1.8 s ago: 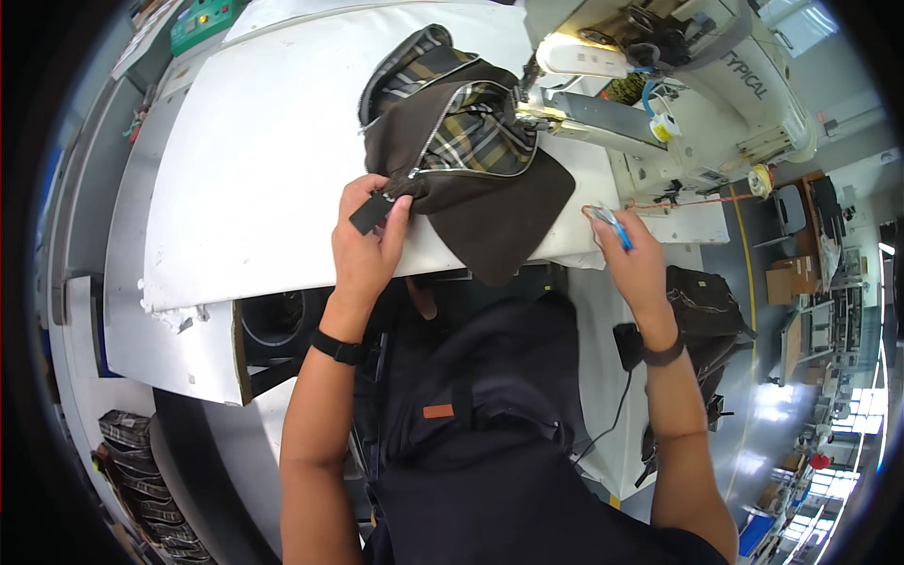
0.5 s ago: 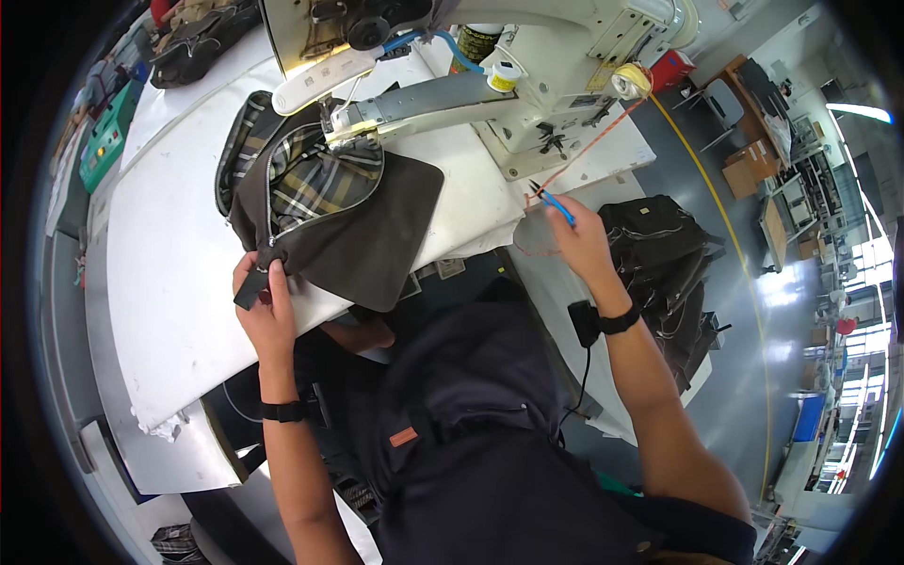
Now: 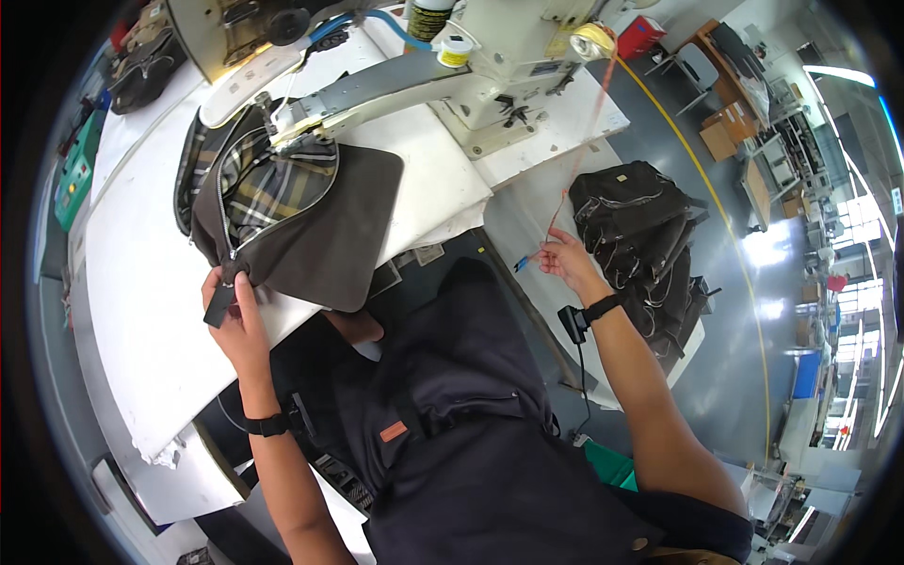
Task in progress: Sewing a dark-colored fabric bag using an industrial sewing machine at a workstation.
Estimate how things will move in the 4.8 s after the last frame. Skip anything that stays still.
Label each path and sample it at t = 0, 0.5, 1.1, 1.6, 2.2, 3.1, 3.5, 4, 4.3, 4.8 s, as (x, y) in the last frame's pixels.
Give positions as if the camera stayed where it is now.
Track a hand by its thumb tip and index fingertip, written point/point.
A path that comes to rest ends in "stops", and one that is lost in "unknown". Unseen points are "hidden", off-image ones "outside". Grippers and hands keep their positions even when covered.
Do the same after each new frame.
blue thread snips: (524, 261) (528, 238) hidden hidden hidden (569, 400) (554, 349) (484, 157) (489, 169) (496, 190)
orange tether cord: (583, 145) (603, 129) (595, 168) (570, 172) (575, 122) (608, 178) (545, 128) (578, 112) (576, 119) (576, 119)
right hand: (543, 243)/(544, 234) (546, 222)/(547, 232) (548, 256)/(539, 266) (543, 260)/(550, 240) (517, 177)/(512, 174) (561, 390)/(561, 394) (559, 339)/(562, 348) (495, 172)/(494, 166) (480, 176)/(477, 164) (489, 183)/(489, 159)

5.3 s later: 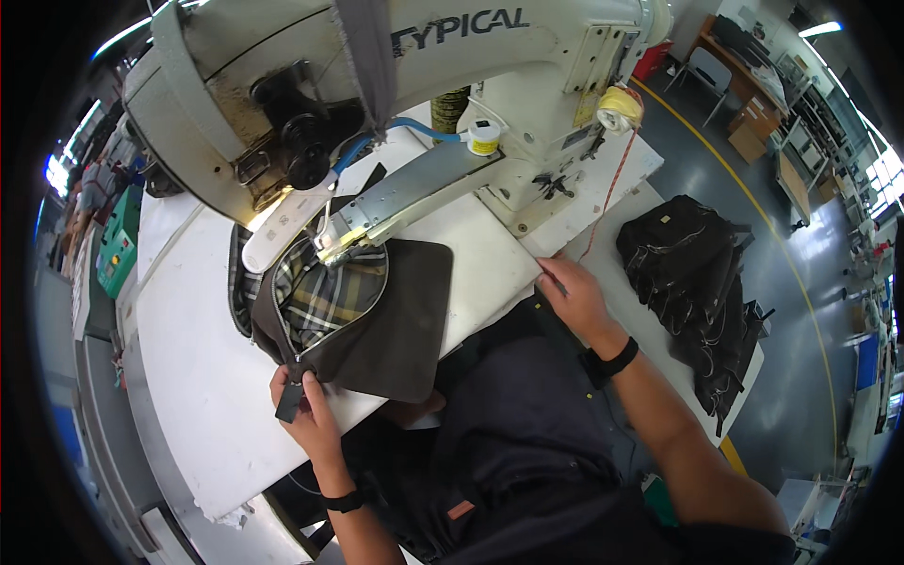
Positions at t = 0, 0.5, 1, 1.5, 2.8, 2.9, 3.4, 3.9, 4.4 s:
dark brown zippered bag with plaid lining: (342, 314) (341, 310) (338, 305) (340, 302) outside outside (353, 533) (360, 521) (352, 525)
blue thread snips: (554, 281) (547, 272) (540, 263) (553, 263) hidden hidden hidden hidden hidden
orange tether cord: (613, 188) (602, 180) (598, 183) (601, 184) (581, 220) stops
right hand: (542, 279)/(541, 262) (538, 260)/(534, 256) (557, 279)/(553, 268) (562, 282)/(565, 276) outside outside (339, 514)/(327, 536) (353, 535)/(328, 519) (346, 542)/(320, 526)

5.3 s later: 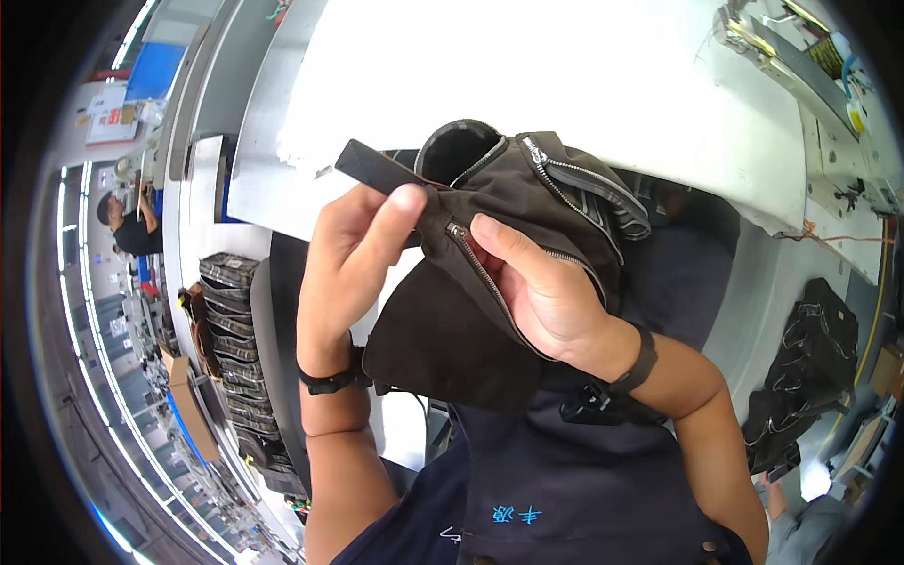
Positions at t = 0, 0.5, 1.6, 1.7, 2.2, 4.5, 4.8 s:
dark brown zippered bag with plaid lining: (494, 261) (493, 264) (481, 273) (482, 273) (508, 251) (554, 263) (556, 257)
left hand: (408, 190)/(411, 207) (420, 173)/(420, 239) (447, 179)/(442, 241) (447, 179)/(442, 242) (453, 231)/(451, 228) (486, 175)/(516, 192) (499, 172)/(509, 198)
right hand: (485, 221)/(453, 217) (493, 238)/(458, 229) (516, 234)/(517, 234) (518, 236)/(519, 234) (528, 271)/(529, 261) (554, 292)/(554, 274) (571, 294)/(572, 263)

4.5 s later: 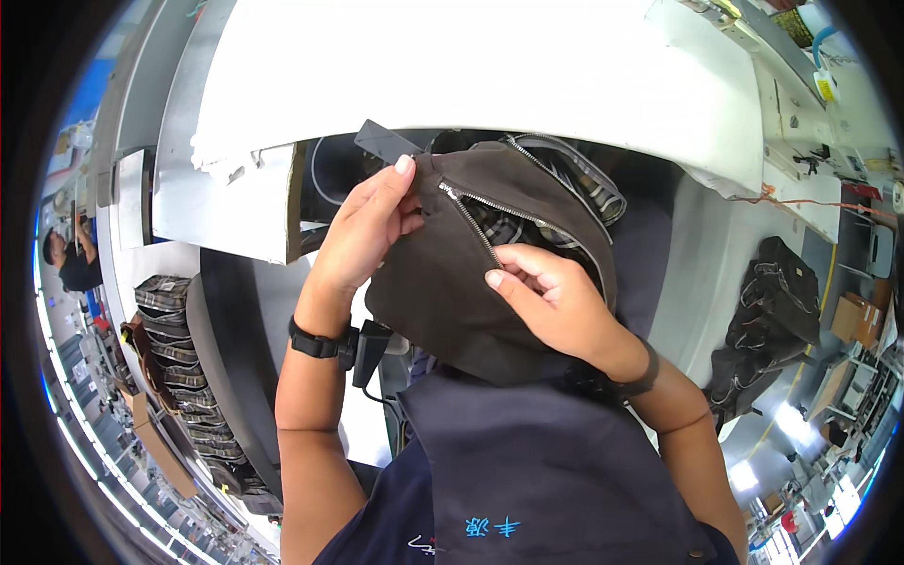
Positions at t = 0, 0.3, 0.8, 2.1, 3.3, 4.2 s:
dark brown zippered bag with plaid lining: (492, 247) (493, 240) (532, 236) (538, 244) (552, 236) (541, 237)
blue thread snips: hidden hidden (765, 145) (585, 169) (772, 184) hidden
orange tether cord: (819, 202) (819, 202) (819, 202) (815, 194) (847, 206) (800, 204)
left hand: (406, 156)/(442, 171) (421, 151)/(434, 180) (433, 141)/(454, 134) (465, 126)/(505, 152) (488, 154)/(493, 144) (458, 133)/(499, 142)
right hand: (495, 279)/(492, 258) (513, 281)/(511, 245) (749, 177)/(755, 159) (595, 182)/(607, 158) (764, 179)/(770, 167) (759, 170)/(761, 156)

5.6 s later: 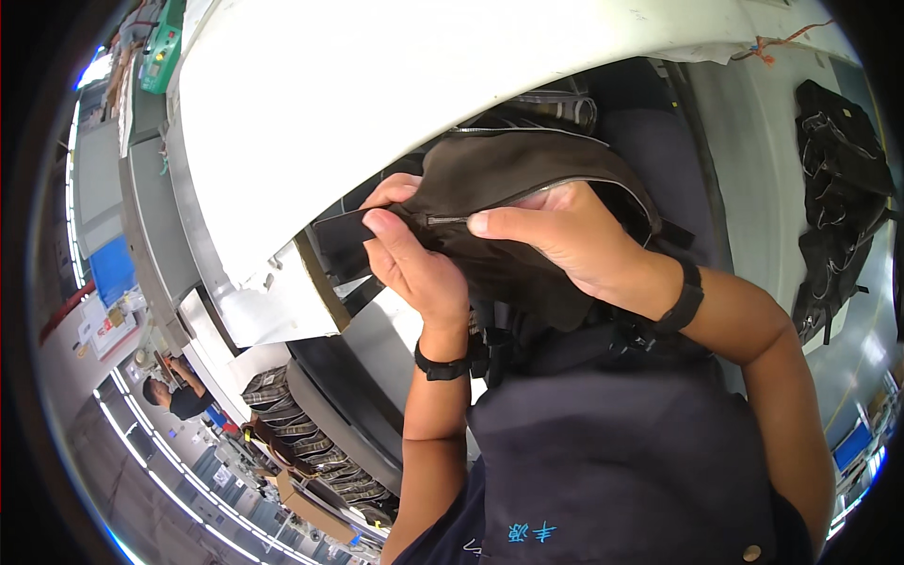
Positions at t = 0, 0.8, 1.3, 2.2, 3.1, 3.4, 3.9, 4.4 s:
dark brown zippered bag with plaid lining: (523, 205) (514, 211) (516, 218) (190, 221) (299, 167) (305, 172) (330, 149) (343, 155)
left hand: (364, 219)/(410, 190) (381, 207)/(407, 187) (451, 249)/(413, 204) (337, 264)/(272, 300) (294, 169)/(265, 157) (314, 149)/(302, 186) (371, 118)/(350, 172) (380, 117)/(362, 162)
right hand: (487, 225)/(469, 207) (543, 183)/(522, 210) (551, 195)/(532, 217) (127, 188)/(138, 152) (448, 297)/(467, 316) (471, 283)/(488, 304) (510, 266)/(529, 291) (483, 252)/(517, 285)

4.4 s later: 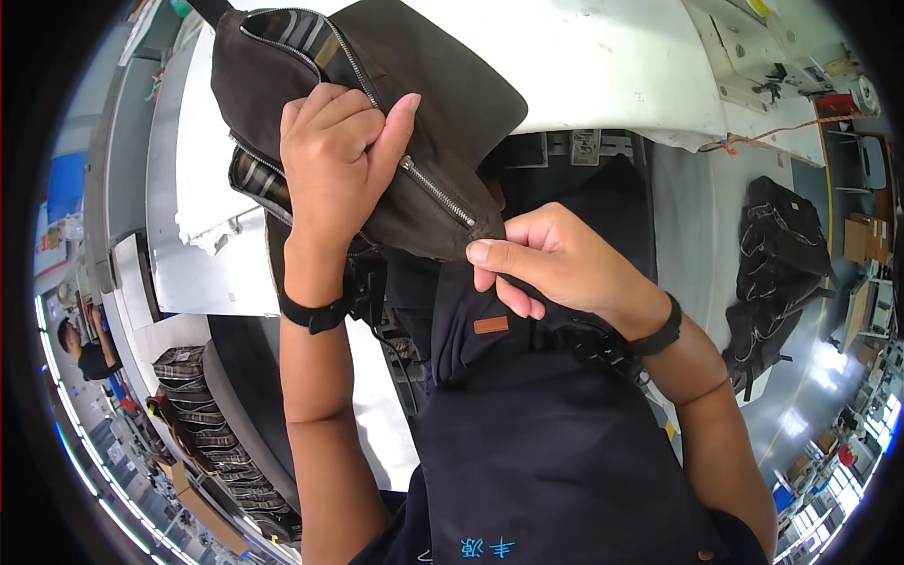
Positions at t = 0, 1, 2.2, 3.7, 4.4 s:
dark brown zippered bag with plaid lining: (374, 127) (385, 122) (395, 127) (406, 133) (391, 131)
left hand: (416, 108)/(383, 141) (421, 162)/(397, 164) (459, 226)/(436, 190) (409, 181)/(412, 178) (418, 296)/(411, 273)
right hand: (473, 251)/(490, 291) (489, 259)/(503, 286) (482, 276)/(498, 306) (491, 253)/(489, 283) (484, 248)/(483, 296)

